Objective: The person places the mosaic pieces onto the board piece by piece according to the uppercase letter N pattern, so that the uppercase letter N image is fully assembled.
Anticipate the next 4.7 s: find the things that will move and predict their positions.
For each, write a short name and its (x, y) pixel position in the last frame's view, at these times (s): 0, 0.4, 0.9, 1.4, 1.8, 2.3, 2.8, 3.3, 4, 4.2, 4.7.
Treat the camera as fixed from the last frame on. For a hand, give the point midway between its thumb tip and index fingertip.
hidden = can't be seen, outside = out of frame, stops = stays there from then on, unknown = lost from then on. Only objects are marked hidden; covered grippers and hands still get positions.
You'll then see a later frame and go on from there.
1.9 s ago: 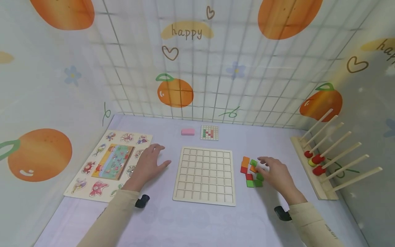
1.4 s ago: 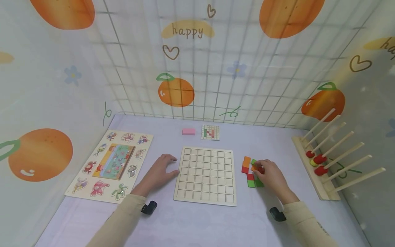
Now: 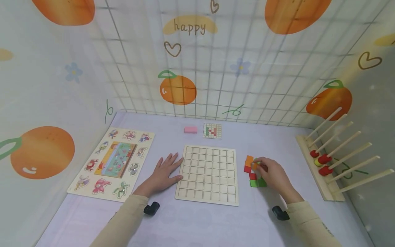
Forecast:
orange square tile: (256, 165) (247, 165) (231, 165) (220, 164) (216, 164) stops
right hand: (253, 165) (245, 165) (231, 165) (219, 163) (215, 163) (214, 165) (214, 165) (218, 164) (244, 159) (247, 158) (247, 158)

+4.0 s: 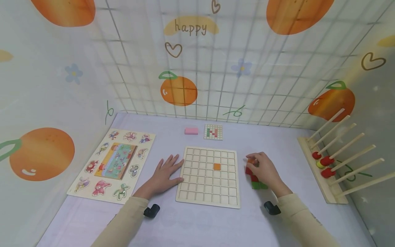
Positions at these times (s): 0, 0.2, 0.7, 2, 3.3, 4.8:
orange square tile: (251, 160) (251, 159) (251, 159) (250, 159) (234, 170) (217, 174)
right hand: (245, 161) (248, 159) (249, 159) (249, 158) (234, 169) (215, 175)

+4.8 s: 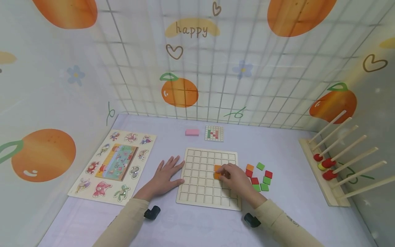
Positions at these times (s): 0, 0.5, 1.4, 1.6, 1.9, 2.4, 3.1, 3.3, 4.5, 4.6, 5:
right hand: (216, 176) (216, 177) (216, 177) (216, 177) (216, 177) (225, 175) (244, 168) (246, 167) stops

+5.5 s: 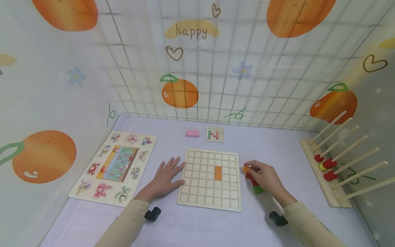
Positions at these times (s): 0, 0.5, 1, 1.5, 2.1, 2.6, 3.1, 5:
orange square tile: (246, 169) (236, 174) (227, 180) (219, 184) stops
right hand: (244, 168) (234, 174) (225, 180) (217, 184) (215, 185) (215, 185) (215, 186) (260, 176)

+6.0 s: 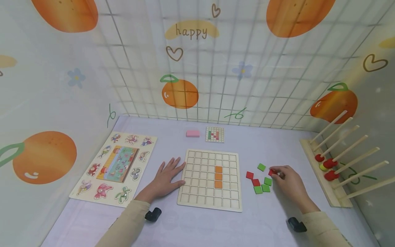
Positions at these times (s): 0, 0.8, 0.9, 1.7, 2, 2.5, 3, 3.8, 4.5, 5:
red square tile: (272, 172) (272, 173) (272, 173) (258, 176) (249, 180) (236, 184) (224, 188) (219, 193) stops
right hand: (269, 173) (270, 173) (270, 173) (256, 176) (248, 179) (235, 183) (222, 188) (217, 194) stops

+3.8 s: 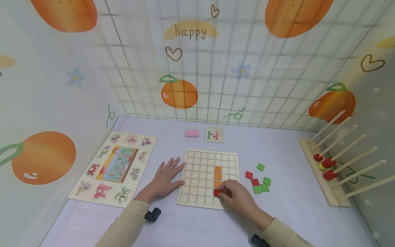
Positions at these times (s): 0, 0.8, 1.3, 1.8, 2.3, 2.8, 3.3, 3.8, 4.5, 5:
right hand: (216, 193) (216, 194) (217, 193) (229, 186) (240, 176) (244, 173) stops

